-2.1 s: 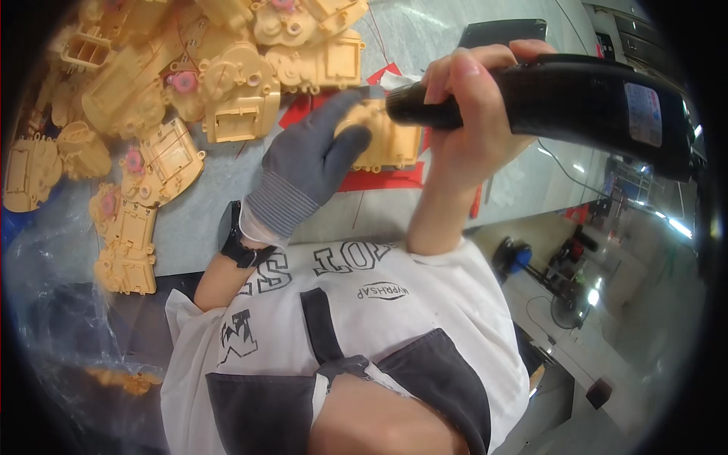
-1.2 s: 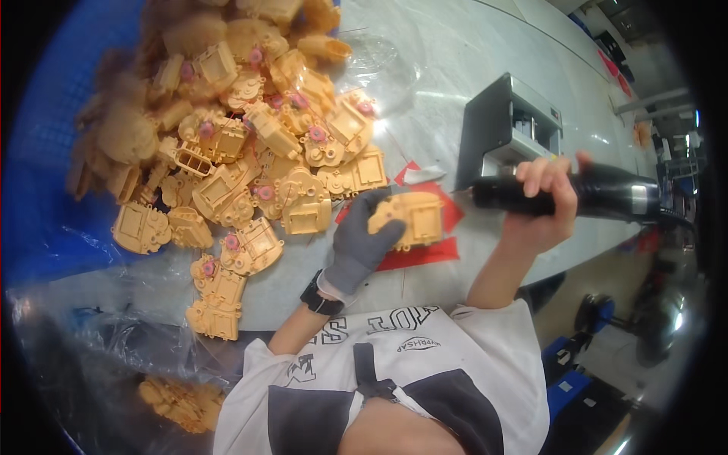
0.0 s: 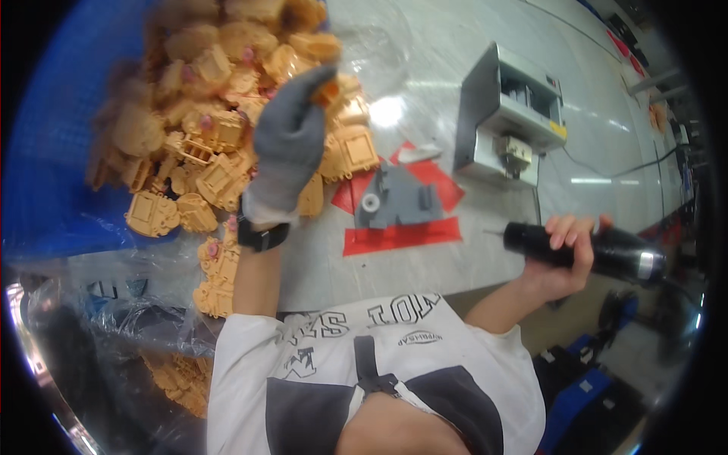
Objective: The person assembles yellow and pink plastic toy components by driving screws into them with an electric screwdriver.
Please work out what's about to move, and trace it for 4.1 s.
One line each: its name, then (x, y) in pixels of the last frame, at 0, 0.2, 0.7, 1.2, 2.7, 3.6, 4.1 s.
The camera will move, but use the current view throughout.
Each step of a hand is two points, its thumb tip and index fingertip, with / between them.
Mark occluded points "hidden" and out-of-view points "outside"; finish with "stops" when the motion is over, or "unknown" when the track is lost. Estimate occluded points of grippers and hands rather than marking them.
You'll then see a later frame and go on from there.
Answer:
black electric screwdriver: (586, 250) (584, 245) (596, 221) (608, 193) (488, 210) (594, 168) (474, 232)
yellow plastic toy housing: (323, 91) (393, 198) (415, 203) (405, 195) (400, 197) (403, 199) (397, 196)
left hand: (311, 106)/(330, 72) (372, 181)/(408, 166) (425, 175)/(423, 160) (407, 217)/(381, 155) (389, 206)/(382, 176) (383, 200)/(370, 168) (361, 185)/(365, 170)
right hand: (583, 239)/(603, 208) (581, 235)/(601, 205) (589, 197)/(612, 179) (593, 163)/(618, 151) (439, 198)/(488, 167) (566, 138)/(598, 129) (432, 230)/(497, 153)

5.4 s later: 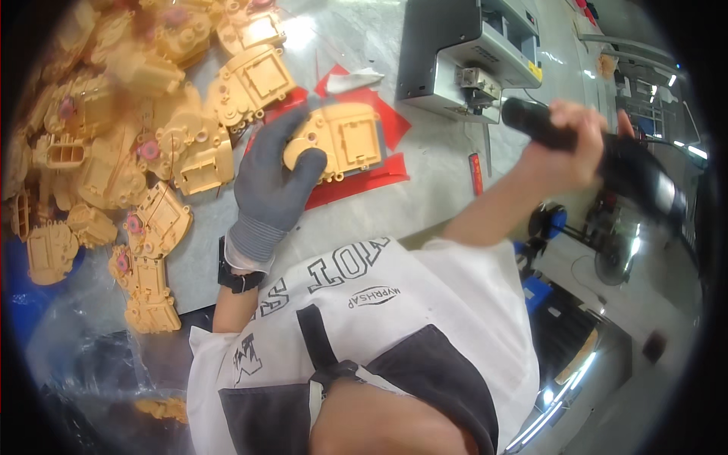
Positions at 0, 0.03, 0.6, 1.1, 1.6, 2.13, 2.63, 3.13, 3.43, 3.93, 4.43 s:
black electric screwdriver: (597, 154) (592, 138) (513, 117) (450, 41) (470, 59) (583, 182) (562, 182) (559, 192) (582, 187) (573, 143) (511, 193)
yellow plastic toy housing: (250, 85) (250, 85) (250, 85) (250, 85) (250, 85) (250, 85) (267, 78) (352, 141) (341, 138) stops
left hand: (320, 153)/(303, 113) (317, 153)/(300, 113) (325, 156)/(285, 94) (327, 159)/(289, 97) (328, 146)/(308, 103) unknown
right hand: (579, 116)/(614, 108) (577, 99)/(608, 98) (427, 98)/(477, 6) (339, 56)/outside (381, 54)/(423, 10) (596, 171)/(611, 149) (570, 168)/(585, 146) (567, 181)/(576, 165) (594, 167)/(611, 159) (544, 109)/(569, 99) (432, 164)/(508, 111)

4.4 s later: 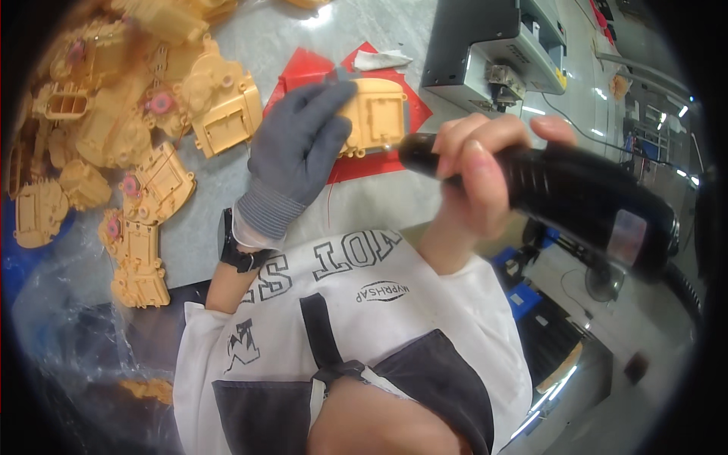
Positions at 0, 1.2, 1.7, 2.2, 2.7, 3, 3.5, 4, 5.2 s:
black electric screwdriver: (544, 184) (593, 148) (504, 219) (462, 191) (446, 195) (587, 199) (572, 190) (522, 57) (506, 65)
yellow plastic toy housing: (364, 116) (366, 116) (354, 116) (351, 115) (353, 112) (362, 117) (363, 115) (353, 117) (346, 117)
left hand: (343, 123)/(345, 88) (319, 121)/(329, 87) (324, 115)/(331, 82) (324, 118)/(334, 81) (326, 118)/(337, 79) (322, 120)/(328, 86) (323, 113)/(322, 76) (324, 115)/(315, 70) (328, 117)/(323, 80)
right hand: (469, 146)/(546, 105) (573, 116)/(602, 108) (413, 221)/(527, 171) (383, 185)/(480, 127) (345, 187)/(428, 130) (592, 197)/(641, 165) (561, 179)/(609, 147) (432, 34)/outside (456, 35)/outside

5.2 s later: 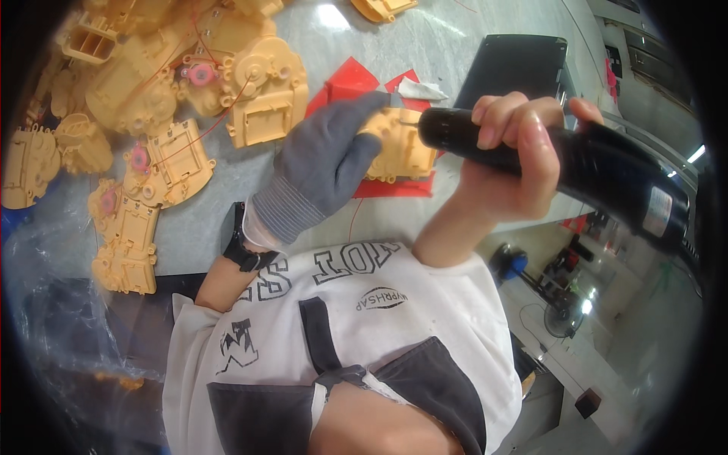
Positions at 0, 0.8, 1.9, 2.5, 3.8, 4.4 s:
black electric screwdriver: (560, 159) (562, 155) (566, 155) (540, 119) (548, 252) (557, 273)
yellow plastic toy housing: (383, 8) (383, 8) (383, 8) (383, 8) outside (497, 4)
left hand: (374, 139)/(375, 100) (374, 139)/(375, 100) (373, 139)/(378, 101) (368, 140)/(377, 100) outside outside
right hand: (537, 127)/(584, 90) (544, 128)/(586, 92) (516, 112)/(579, 89) (479, 81)/(544, 58) (562, 254)/(578, 236) (568, 283)/(580, 266)

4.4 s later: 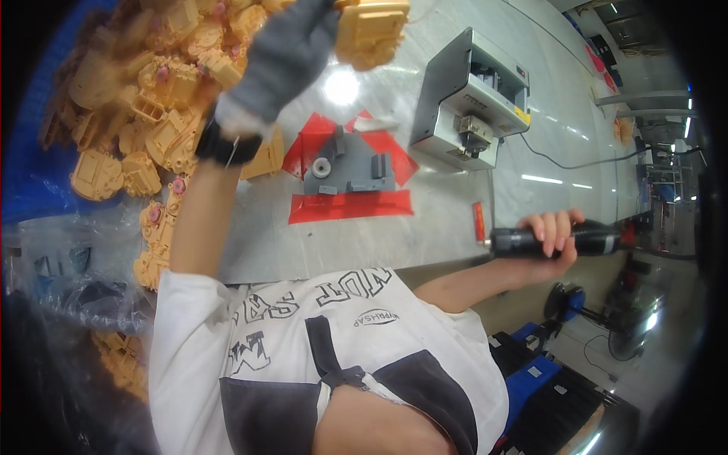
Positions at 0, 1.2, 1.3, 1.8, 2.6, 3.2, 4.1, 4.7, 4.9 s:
black electric screwdriver: (555, 240) (528, 202) (532, 205) (541, 196) (491, 183) (430, 158) (557, 184) (422, 211) (388, 191)
yellow plastic toy housing: (371, 30) (353, 160) (353, 152) (357, 156) (351, 157) (346, 157) (353, 161) (343, 154) (341, 157)
left hand: (333, 15)/(341, 8) (342, 177)/(325, 150) (343, 163)/(327, 141) (348, 141)/(346, 108) (326, 160)/(334, 133) (328, 163)/(335, 134) (327, 166)/(330, 136) (323, 159)/(328, 134) (320, 161)/(324, 138)
right hand: (572, 244)/(581, 221) (543, 199)/(552, 167) (544, 203)/(554, 171) (549, 185)/(562, 166) (476, 186)/(522, 133) (390, 173)/(423, 119) (548, 161)/(580, 140) (392, 227)/(468, 153) (355, 202)/(418, 132)

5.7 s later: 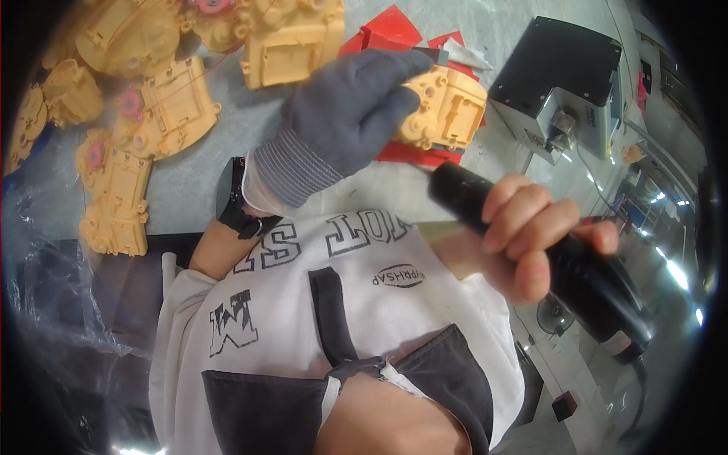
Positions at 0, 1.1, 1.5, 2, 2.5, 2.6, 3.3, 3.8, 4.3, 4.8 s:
black electric screwdriver: (546, 250) (504, 294) (547, 232) (550, 234) (551, 235) (551, 237) (550, 230) (555, 238) (555, 239) (561, 244)
left hand: (405, 94)/(424, 61) (414, 92)/(430, 64) (404, 91)/(425, 63) (404, 93)/(426, 63) (404, 92)/(428, 62) (404, 91)/(429, 62) (412, 146)/(447, 85) (413, 143)/(441, 95) (415, 153)/(444, 92) (405, 148)/(441, 92)
right hand: (524, 269)/(625, 234) (461, 286)/(543, 271) (559, 248)/(621, 214) (562, 247)/(622, 215) (558, 245)/(613, 222) (560, 251)/(618, 222) (553, 234)/(618, 202) (563, 253)/(625, 222) (553, 240)/(623, 208) (528, 227)/(610, 202)

